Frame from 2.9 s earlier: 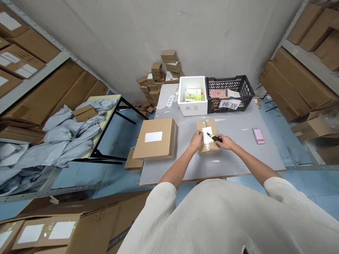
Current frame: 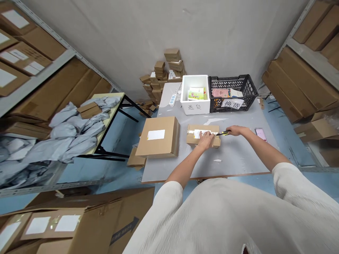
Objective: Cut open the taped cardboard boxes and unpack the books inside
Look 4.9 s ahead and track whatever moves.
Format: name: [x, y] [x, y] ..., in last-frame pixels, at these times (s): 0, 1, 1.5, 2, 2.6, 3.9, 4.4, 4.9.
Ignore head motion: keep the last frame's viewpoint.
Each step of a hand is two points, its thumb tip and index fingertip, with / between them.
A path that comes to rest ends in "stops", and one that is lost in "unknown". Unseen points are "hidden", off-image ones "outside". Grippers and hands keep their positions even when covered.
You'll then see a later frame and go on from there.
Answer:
black and yellow utility knife: [225, 133] [227, 133] [224, 133] [226, 135] [229, 137] [228, 143] stops
left hand: [211, 146]/[214, 137] [218, 140]/[215, 135] [216, 141]/[216, 136] [215, 141]/[216, 136] [217, 141]/[217, 136] [217, 141]/[217, 137] [217, 143]/[218, 139] [217, 144]/[217, 142]
right hand: [226, 134]/[226, 135] [231, 134]/[230, 134] [228, 132]/[226, 133] [227, 137]/[229, 138] [226, 139]/[230, 140] [226, 142]/[229, 145] stops

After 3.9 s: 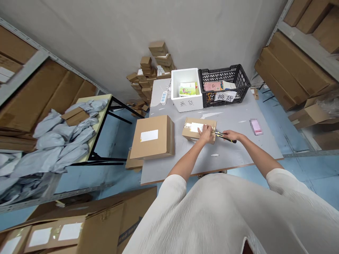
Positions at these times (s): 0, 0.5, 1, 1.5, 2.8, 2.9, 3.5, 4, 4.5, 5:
left hand: [213, 136]/[213, 132] [213, 138]/[214, 133] [212, 139]/[212, 136] [214, 144]/[214, 132] [210, 142]/[213, 133] [209, 141]/[213, 133] [209, 141]/[213, 134] [206, 133]/[211, 128] stops
right hand: [221, 136]/[225, 138] [222, 137]/[225, 139] [223, 138]/[226, 140] [222, 139]/[226, 141] [224, 138]/[226, 140] [223, 138]/[225, 140] [220, 138]/[223, 140] [221, 138]/[223, 139] [224, 137]/[221, 132] [224, 138]/[221, 132]

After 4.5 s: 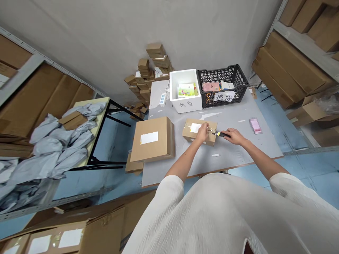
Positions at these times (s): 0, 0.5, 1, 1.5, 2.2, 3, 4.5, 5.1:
left hand: [206, 132]/[210, 126] [206, 132]/[208, 131] [208, 132]/[210, 133] [208, 131]/[210, 132] [209, 132]/[211, 133] [209, 134]/[211, 133] [213, 134]/[213, 123] [212, 132]/[213, 124]

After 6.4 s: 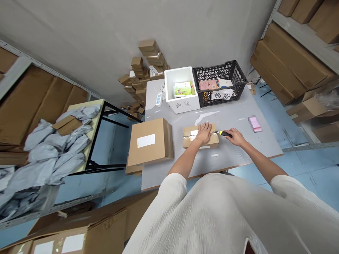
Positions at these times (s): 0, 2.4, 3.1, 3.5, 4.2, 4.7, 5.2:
small taped cardboard box: [201, 136] [206, 131] [209, 141] [207, 134] stops
black and yellow utility knife: [224, 133] [223, 128] [225, 123] [223, 121] [202, 131] stops
left hand: [211, 132]/[212, 125] [198, 142]/[192, 134] [194, 137]/[190, 134] [195, 138]/[190, 127] [195, 135]/[192, 127] stops
right hand: [225, 136]/[223, 131] [223, 131]/[224, 132] [223, 125]/[225, 126] [223, 123]/[222, 122] [204, 132]/[203, 130] stops

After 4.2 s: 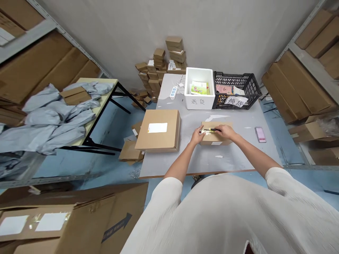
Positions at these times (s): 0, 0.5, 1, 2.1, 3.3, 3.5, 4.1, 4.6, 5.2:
black and yellow utility knife: [213, 130] [212, 130] [212, 130] [241, 130] [234, 132] [234, 135] [239, 136] [234, 137] [234, 137]
left hand: [205, 133]/[203, 125] [205, 133]/[203, 125] [205, 133]/[204, 125] [202, 134]/[208, 130] [217, 144]/[220, 134] [216, 144]/[218, 135] [219, 136]/[219, 129] [218, 133]/[221, 125] [218, 133]/[222, 125]
right hand: [216, 131]/[214, 130] [214, 131]/[213, 131] [214, 130]/[214, 130] [244, 131]/[241, 131] [236, 133]/[235, 134] [236, 136]/[237, 139] [238, 136]/[239, 138] [237, 140]/[234, 136] [236, 140]/[233, 136]

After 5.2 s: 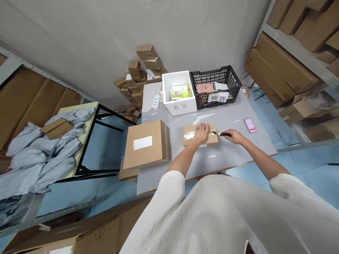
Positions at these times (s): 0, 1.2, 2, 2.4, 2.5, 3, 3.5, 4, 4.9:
black and yellow utility knife: [222, 134] [226, 132] [223, 133] [225, 125] [223, 124] [206, 126] [211, 130] [211, 126] [218, 131]
left hand: [206, 134]/[208, 125] [204, 133]/[207, 127] [203, 133]/[207, 127] [206, 133]/[207, 128] [207, 134]/[207, 128] [203, 145]/[202, 133] [193, 138]/[195, 132] [210, 139]/[200, 129] [208, 146]/[207, 137]
right hand: [225, 137]/[222, 133] [228, 135]/[225, 131] [225, 136]/[222, 132] [227, 128]/[226, 123] [224, 127]/[223, 123] [208, 128]/[207, 126] [212, 134]/[213, 132] [211, 130]/[212, 129] [219, 133]/[219, 133]

